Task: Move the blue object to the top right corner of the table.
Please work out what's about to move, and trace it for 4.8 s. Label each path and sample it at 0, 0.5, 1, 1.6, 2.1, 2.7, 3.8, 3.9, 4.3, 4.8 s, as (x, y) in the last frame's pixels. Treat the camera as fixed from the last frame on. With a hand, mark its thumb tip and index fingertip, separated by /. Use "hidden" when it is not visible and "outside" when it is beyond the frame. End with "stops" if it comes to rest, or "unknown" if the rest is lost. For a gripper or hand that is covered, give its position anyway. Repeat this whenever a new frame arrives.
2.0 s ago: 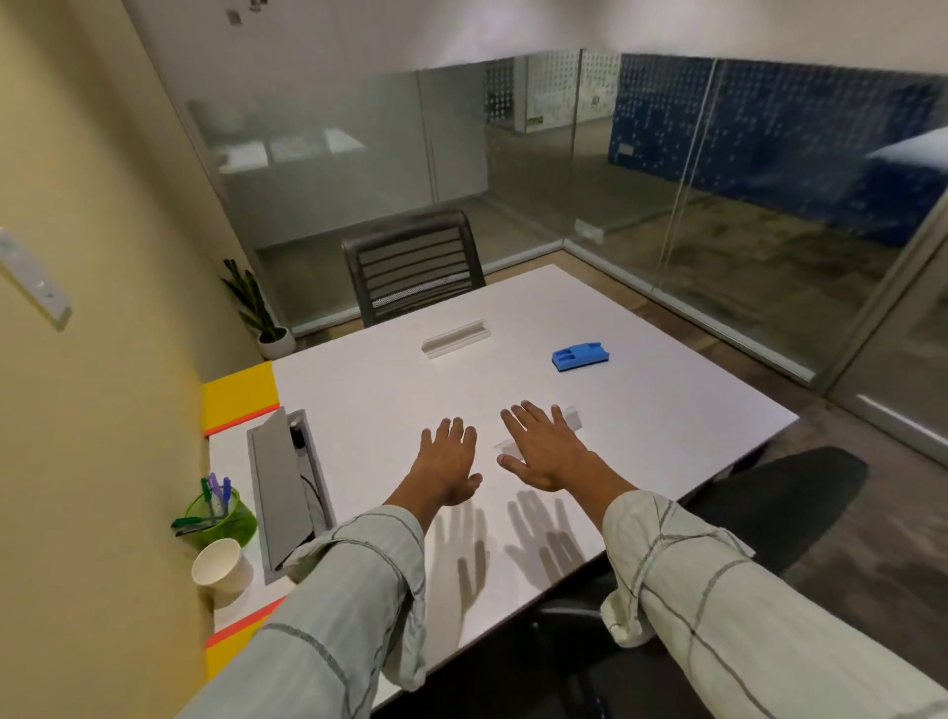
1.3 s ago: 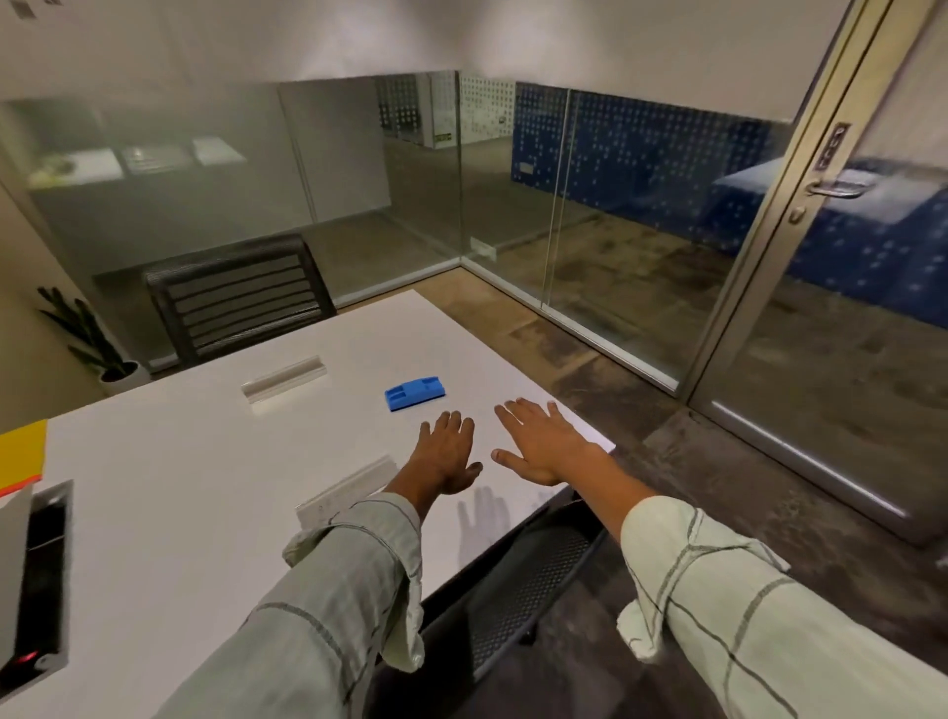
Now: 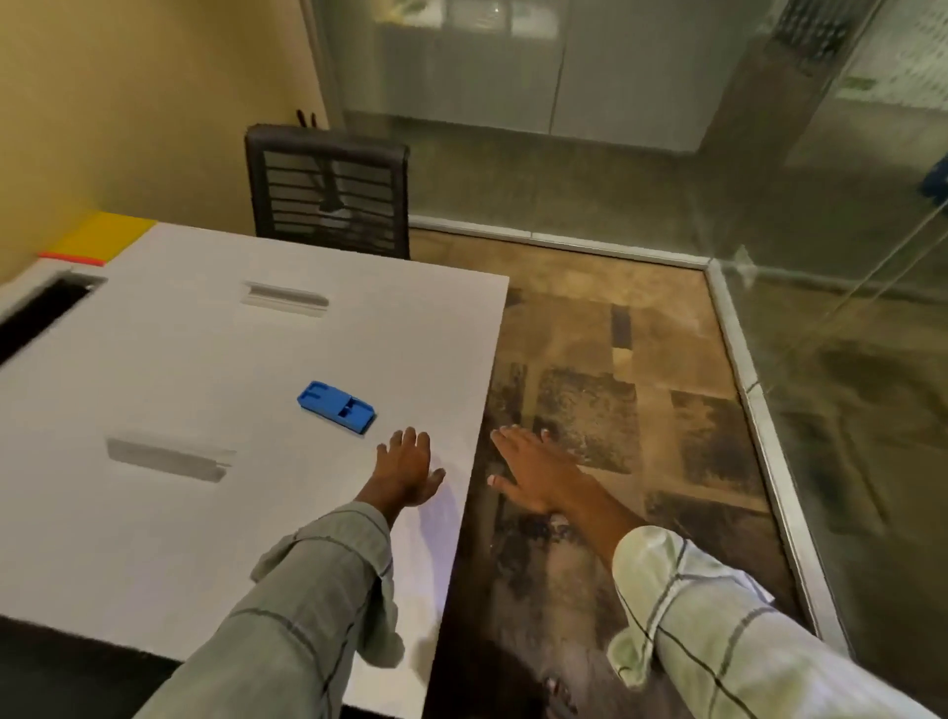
blue whiteboard eraser: (336, 406) (336, 406) (326, 403) (342, 346) (383, 259) (405, 168) (289, 76) (271, 82) (201, 137) (83, 174)
left hand: (444, 469)/(423, 434) (403, 430)/(369, 414) (365, 387)/(325, 403) (360, 339)/(329, 330) (402, 259)/(381, 236) (416, 172)/(409, 136) (306, 63)/(294, 41) (288, 68)/(274, 46) (223, 112)/(203, 98) (117, 134)/(81, 133)
right hand: (491, 475)/(497, 429) (445, 418)/(430, 381) (389, 398)/(354, 380) (375, 334)/(333, 307) (402, 243)/(376, 226) (437, 152)/(417, 123) (324, 57)/(303, 39) (305, 58)/(283, 44) (231, 95)/(214, 90) (112, 123)/(95, 121)

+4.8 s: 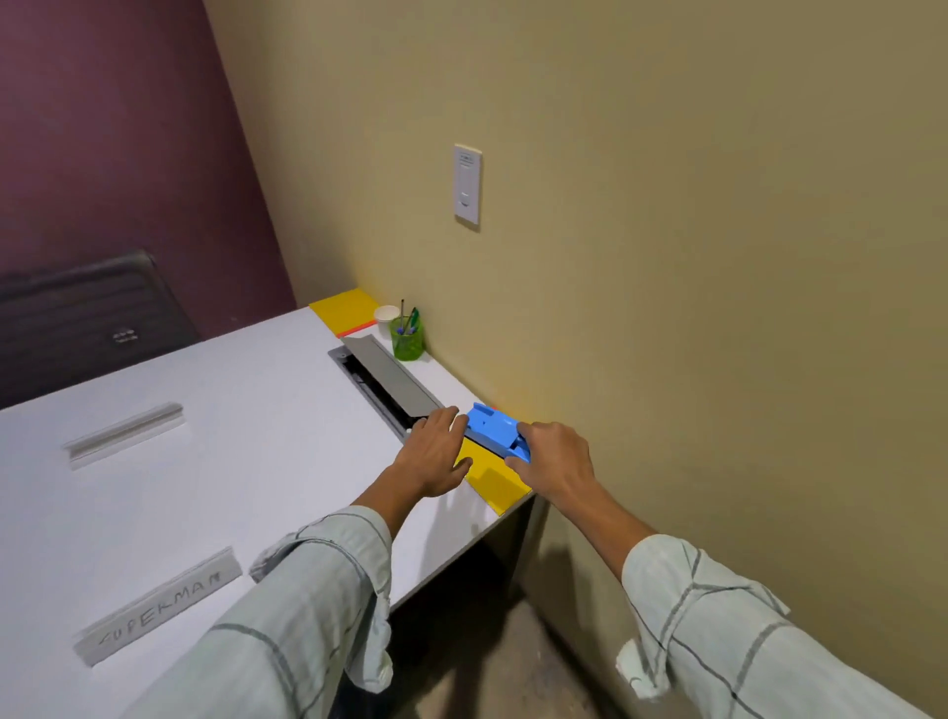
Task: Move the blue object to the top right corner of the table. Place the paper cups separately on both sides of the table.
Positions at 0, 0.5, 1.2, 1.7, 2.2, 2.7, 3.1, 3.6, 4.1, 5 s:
blue whiteboard eraser: (498, 431) (459, 375) (445, 382) (444, 387) (449, 387) stops
left hand: (474, 457)/(466, 414) (451, 394)/(437, 374) (432, 386)/(415, 372) (430, 398)/(414, 385) (428, 395)/(413, 380) (426, 390)/(413, 377) (401, 400)/(372, 390) (279, 448)/(225, 443) outside unknown
right hand: (505, 454)/(521, 438) (466, 384)/(480, 372) (447, 390)/(458, 375) (453, 397)/(454, 382) (446, 404)/(456, 379) (433, 392)/(432, 371) (398, 404)/(390, 384) (278, 445)/(255, 419) outside unknown

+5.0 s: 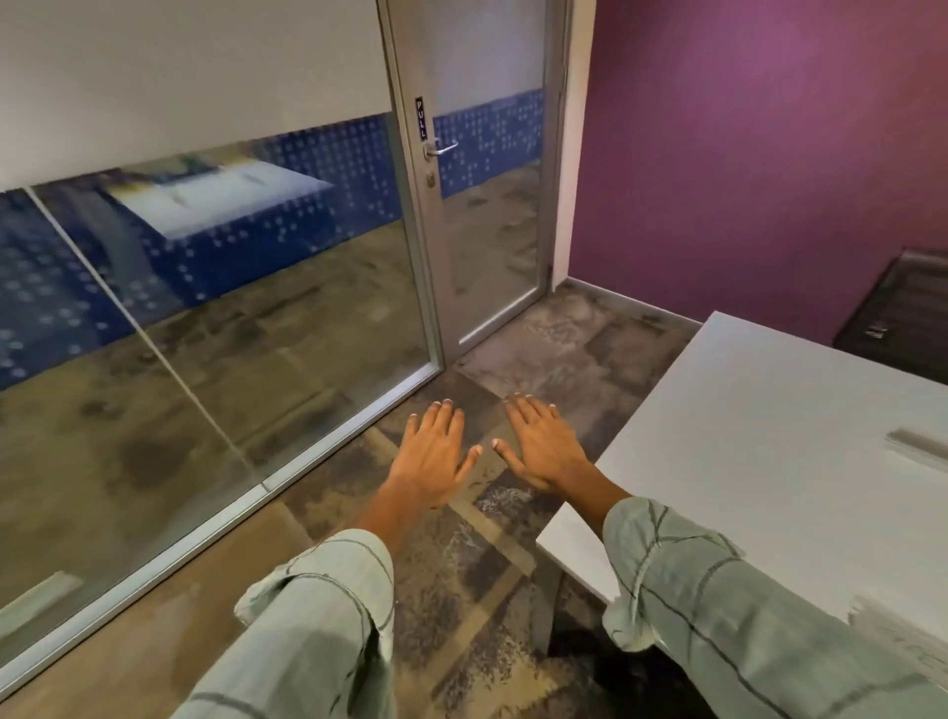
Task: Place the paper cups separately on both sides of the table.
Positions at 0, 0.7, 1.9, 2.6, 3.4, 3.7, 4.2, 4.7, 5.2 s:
left hand: (479, 443)/(458, 407) (524, 298)/(527, 278) (744, 193)/(757, 191) (914, 204)/(936, 202) outside outside outside outside outside
right hand: (495, 438)/(508, 399) (550, 309)/(577, 295) (753, 209)/(784, 209) (932, 205)/outside outside outside outside outside outside

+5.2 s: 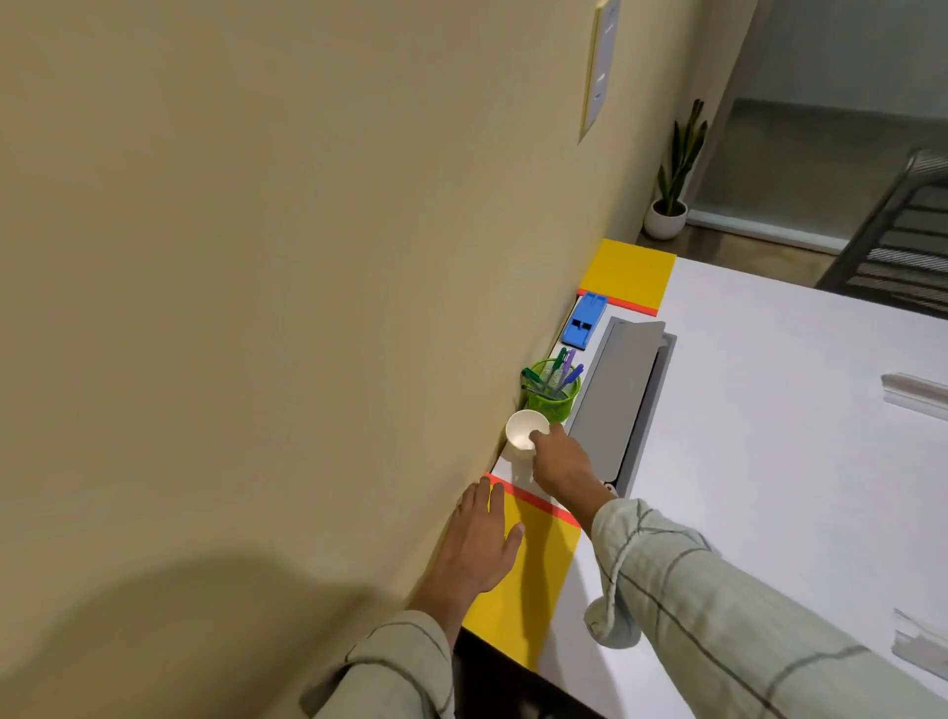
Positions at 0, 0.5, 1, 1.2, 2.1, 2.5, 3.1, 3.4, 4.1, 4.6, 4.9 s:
white paper cup: (526, 430) (547, 432) (645, 505) (686, 544) outside outside outside outside outside outside outside
white paper cup: (526, 440) (541, 447) (631, 510) (672, 546) outside outside outside outside outside outside outside
left hand: (519, 521)/(494, 480) (543, 491)/(512, 441) (647, 546)/(627, 486) (672, 588)/(663, 526) outside outside outside outside outside outside outside
right hand: (541, 462)/(535, 435) (563, 464)/(563, 454) (626, 528)/(649, 500) (668, 572)/(691, 516) outside outside outside outside outside outside outside

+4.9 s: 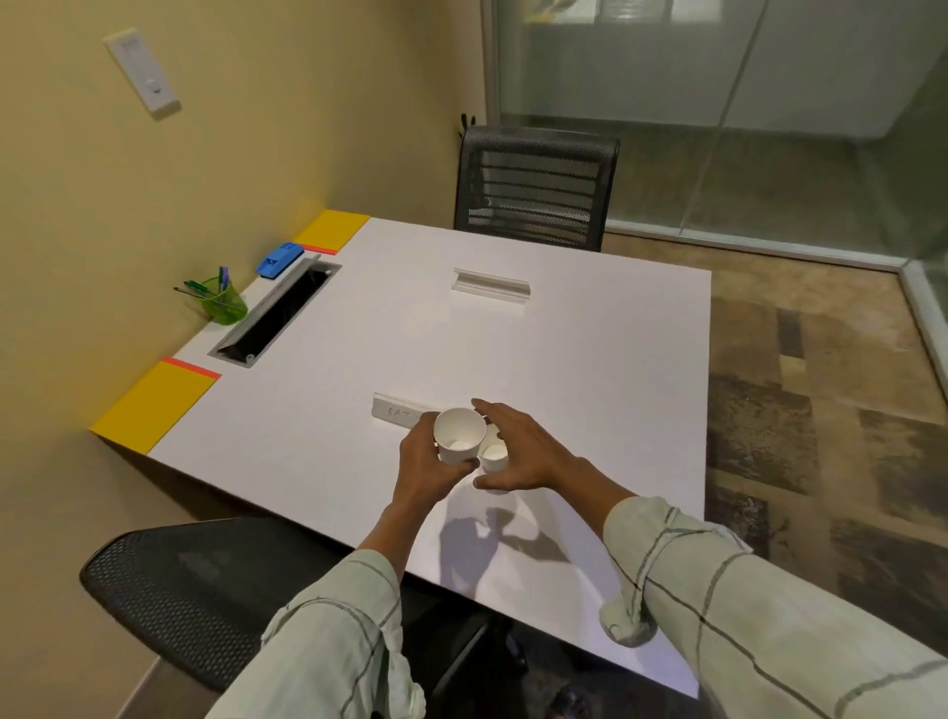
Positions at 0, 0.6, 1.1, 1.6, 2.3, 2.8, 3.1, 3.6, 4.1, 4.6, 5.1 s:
white paper cup: (459, 436) (568, 448) (754, 449) (814, 377) (764, 191) (695, 124) (633, 83) (526, 64) (441, 85) (418, 152) (427, 235)
left hand: (479, 465)/(457, 427) (596, 486)/(566, 435) (760, 508)/(710, 428) (785, 396)/(753, 359) (748, 199)/(723, 184) (690, 106)/(662, 105) (627, 79)/(601, 79) (520, 78)/(498, 79) (460, 109)/(448, 122) (459, 177)/(460, 194) (459, 217)/(463, 233)
right hand: (475, 481)/(480, 401) (556, 482)/(588, 413) (736, 481)/(757, 407) (808, 404)/(817, 337) (768, 212)/(764, 172) (704, 137)/(686, 107) (643, 98)/(624, 68) (536, 77)/(513, 51) (457, 95)/(426, 76) (435, 157)/(404, 150) (437, 231)/(410, 239)

